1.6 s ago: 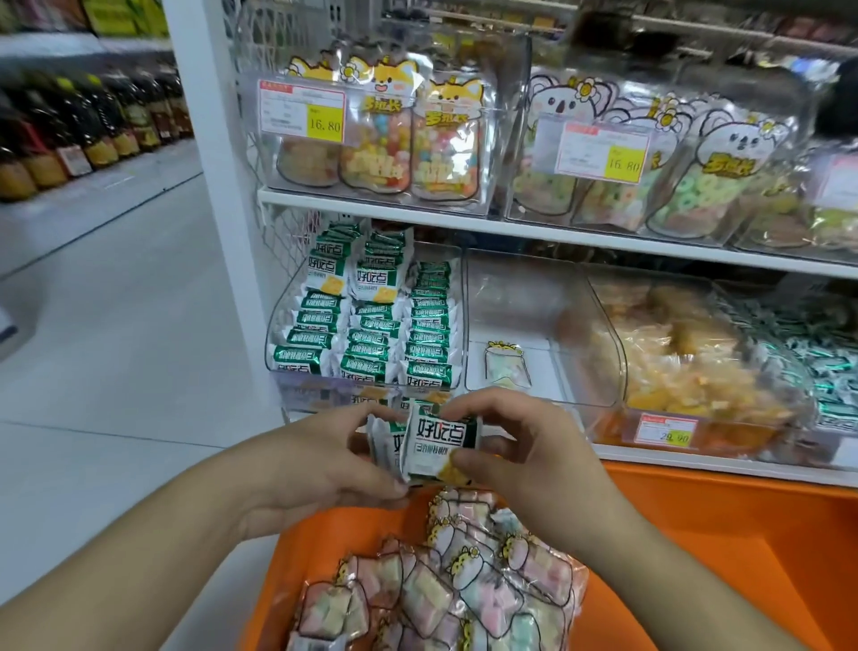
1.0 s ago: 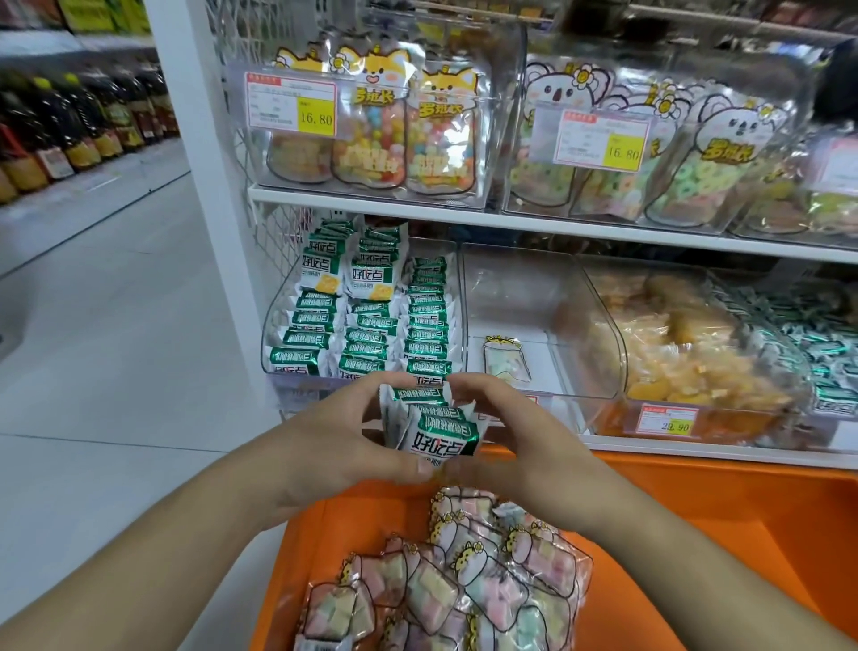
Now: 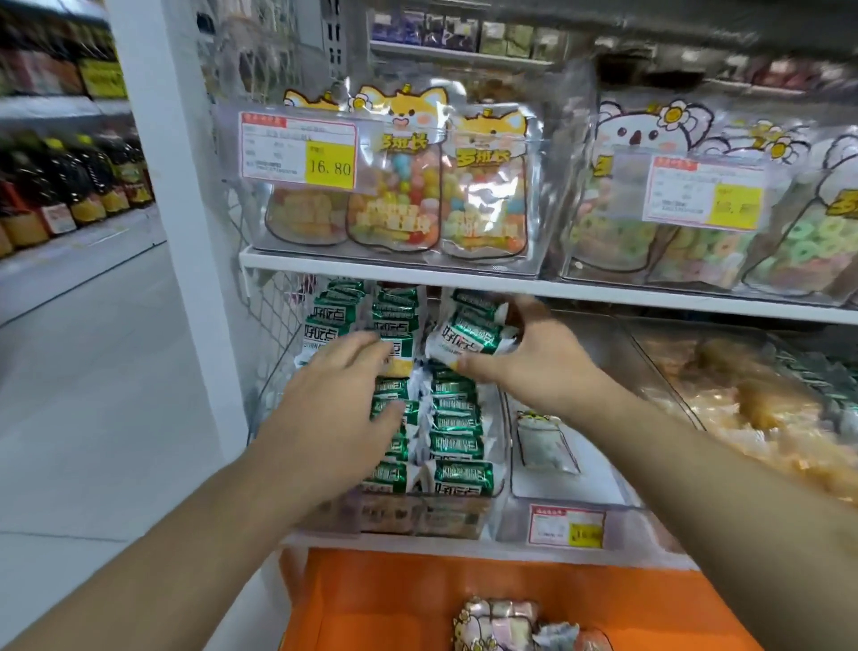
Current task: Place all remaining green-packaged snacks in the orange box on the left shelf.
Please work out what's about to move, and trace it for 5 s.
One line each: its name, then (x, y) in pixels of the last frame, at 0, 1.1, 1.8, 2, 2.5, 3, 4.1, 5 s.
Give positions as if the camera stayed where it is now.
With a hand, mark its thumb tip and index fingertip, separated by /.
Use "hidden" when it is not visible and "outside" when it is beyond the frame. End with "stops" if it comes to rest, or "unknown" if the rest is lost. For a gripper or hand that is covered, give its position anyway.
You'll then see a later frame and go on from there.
stack of green-and-white cracker packets: (468, 332) (452, 319) stops
left hand: (407, 390)/(395, 324) (386, 382)/(395, 323) (387, 380)/(394, 325) (385, 380)/(395, 325) (422, 419)/(446, 357) outside outside outside
right hand: (463, 360)/(491, 322) (447, 332)/(458, 285) (444, 328)/(431, 296) (436, 329)/(442, 283) (475, 371)/(493, 314) outside outside outside

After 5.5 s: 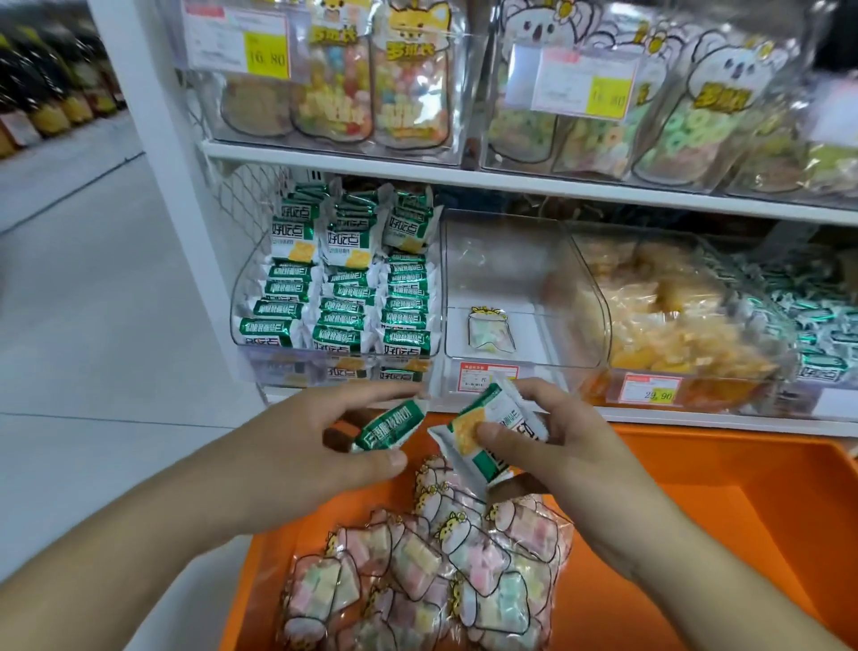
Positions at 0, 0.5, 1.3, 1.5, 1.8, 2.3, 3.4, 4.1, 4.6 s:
green-and-white cracker packet: (389, 427) (408, 409) (413, 393) (422, 396) (413, 360) (369, 245) (405, 232) stops
green-and-white cracker packet: (488, 434) (483, 407) (467, 404) (458, 404) (442, 383) (392, 263) (404, 245) stops
left hand: (434, 448)/(449, 362) (426, 467)/(417, 396) (418, 404)/(417, 384) (438, 388)/(434, 390) (432, 379)/(434, 379) (382, 250)/(383, 256) (353, 262)/(349, 218) (356, 259)/(355, 216) (416, 452)/(414, 400)
right hand: (483, 433)/(481, 408) (482, 403)/(489, 378) (470, 406)/(500, 370) (459, 405)/(486, 385) (463, 394)/(468, 362) (389, 272)/(411, 253) (401, 250)/(411, 211) (397, 247)/(397, 193) (446, 430)/(453, 381)

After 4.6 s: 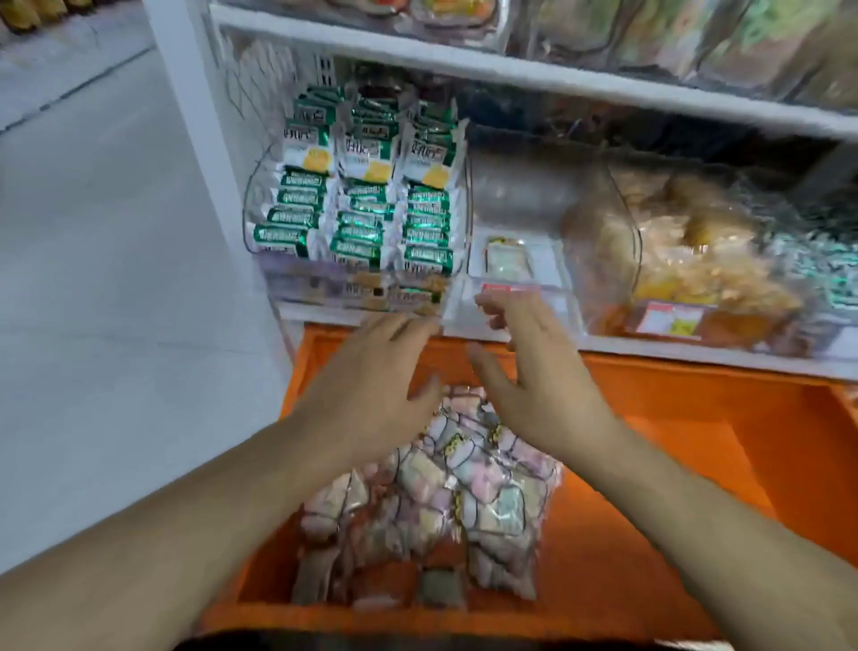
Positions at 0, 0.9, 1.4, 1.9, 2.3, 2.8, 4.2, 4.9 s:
green-and-white cracker packet: (379, 597) (378, 609) (385, 557) (461, 383) (419, 312) (427, 304) (354, 197) (356, 168)
green-and-white cracker packet: (441, 587) (437, 596) (451, 557) (491, 394) (510, 319) (478, 302) (428, 181) (430, 183)
left hand: (438, 370)/(437, 321) (363, 623)/(387, 581) (376, 543)/(390, 531) (436, 375)/(449, 355) (433, 337)/(417, 296) (458, 296)/(458, 299) (350, 200)/(338, 171) (358, 168)/(341, 145)
right hand: (469, 350)/(478, 303) (447, 605)/(436, 574) (451, 548)/(457, 542) (478, 381)/(475, 383) (509, 325)/(504, 316) (476, 350)/(467, 282) (426, 182)/(460, 147) (408, 196)/(411, 161)

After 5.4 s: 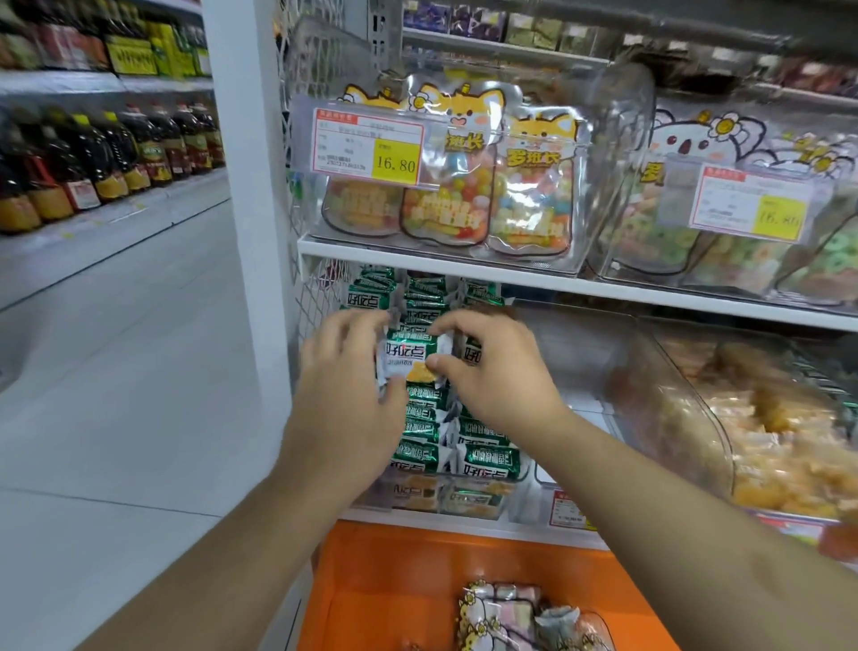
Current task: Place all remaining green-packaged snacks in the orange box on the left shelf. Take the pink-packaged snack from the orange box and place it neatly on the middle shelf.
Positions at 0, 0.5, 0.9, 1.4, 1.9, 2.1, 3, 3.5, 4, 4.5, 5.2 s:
green-and-white cracker packet: outside outside outside outside outside outside outside (410, 402) (351, 343) (349, 353) (345, 346)
left hand: (402, 367)/(390, 307) (427, 400)/(419, 353) (422, 402)/(421, 350) (387, 636)/(393, 572) outside outside outside/(500, 623) (362, 446)/(357, 399) (343, 411)/(347, 364) (394, 404)/(388, 362) (413, 398)/(399, 334)
right hand: (429, 354)/(430, 329) (484, 375)/(485, 339) (490, 375)/(484, 333) outside/(420, 641) outside outside outside (416, 406)/(428, 380) (345, 335)/(354, 313) (471, 368)/(480, 324) (488, 369)/(481, 336)

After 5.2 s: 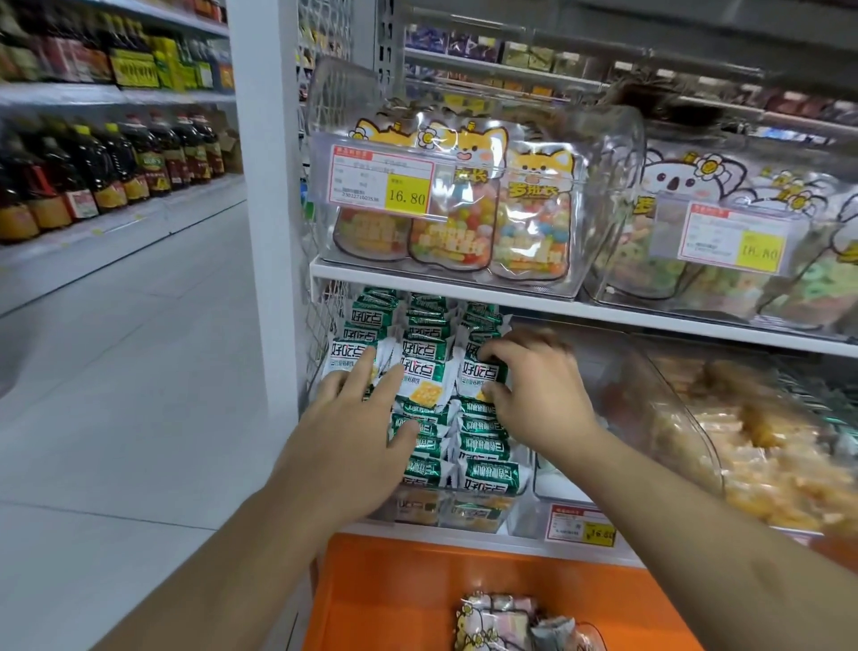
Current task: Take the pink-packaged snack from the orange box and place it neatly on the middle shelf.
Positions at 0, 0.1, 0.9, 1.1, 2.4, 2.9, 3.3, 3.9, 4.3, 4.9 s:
bunch of pink marshmallow pouches: outside outside outside outside outside outside outside outside outside (773, 639)
left hand: (417, 414)/(403, 352) (422, 424)/(417, 365) (428, 426)/(425, 380) (449, 445)/(447, 399) outside outside outside outside outside/(602, 600) outside/(565, 590)
right hand: (488, 385)/(481, 353) (489, 384)/(482, 352) (511, 397)/(530, 359) (538, 425)/(549, 381) outside/(589, 648) outside outside outside outside (749, 612)/outside

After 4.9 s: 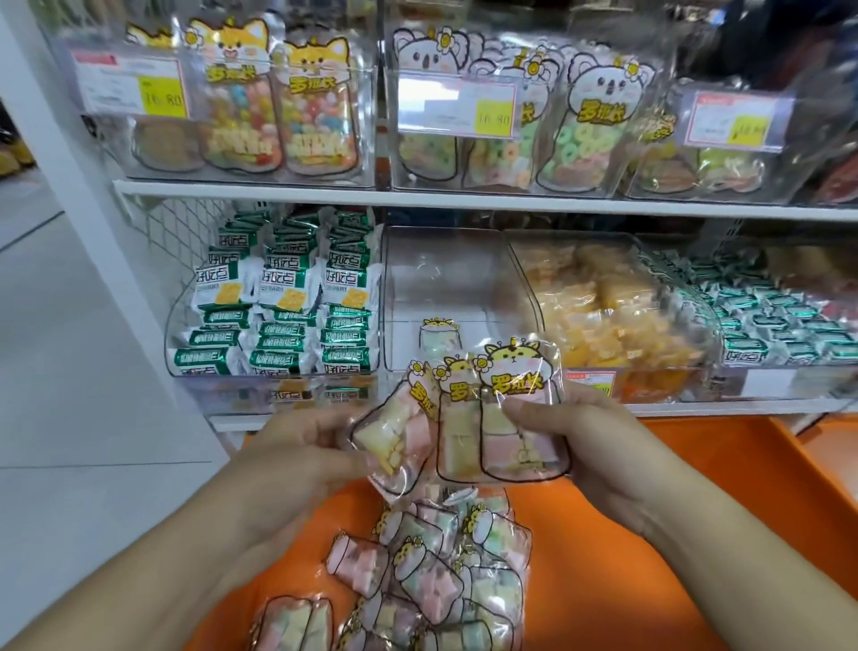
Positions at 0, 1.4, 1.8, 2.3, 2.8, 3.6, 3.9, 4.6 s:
bunch of pink marshmallow pouches: (483, 416) (440, 453) (437, 402) (450, 299) (407, 296) (409, 307) (409, 307) hidden
pastel green marshmallow pouch: (440, 340) (440, 340) (440, 340) (440, 340) (440, 340) (443, 336) (455, 308) (429, 313)
left hand: (370, 478)/(380, 425) (476, 451)/(441, 419) (447, 397)/(436, 390) (426, 328)/(396, 281) (380, 454)/(402, 383) (397, 407)/(411, 356) (405, 377)/(419, 339) (433, 370)/(425, 316)
right hand: (503, 413)/(542, 432) (437, 422)/(449, 438) (446, 420)/(451, 392) (452, 336)/(465, 306) (416, 310)/(425, 308) (452, 344)/(441, 317) (473, 321)/(464, 285) (461, 349)/(456, 299)

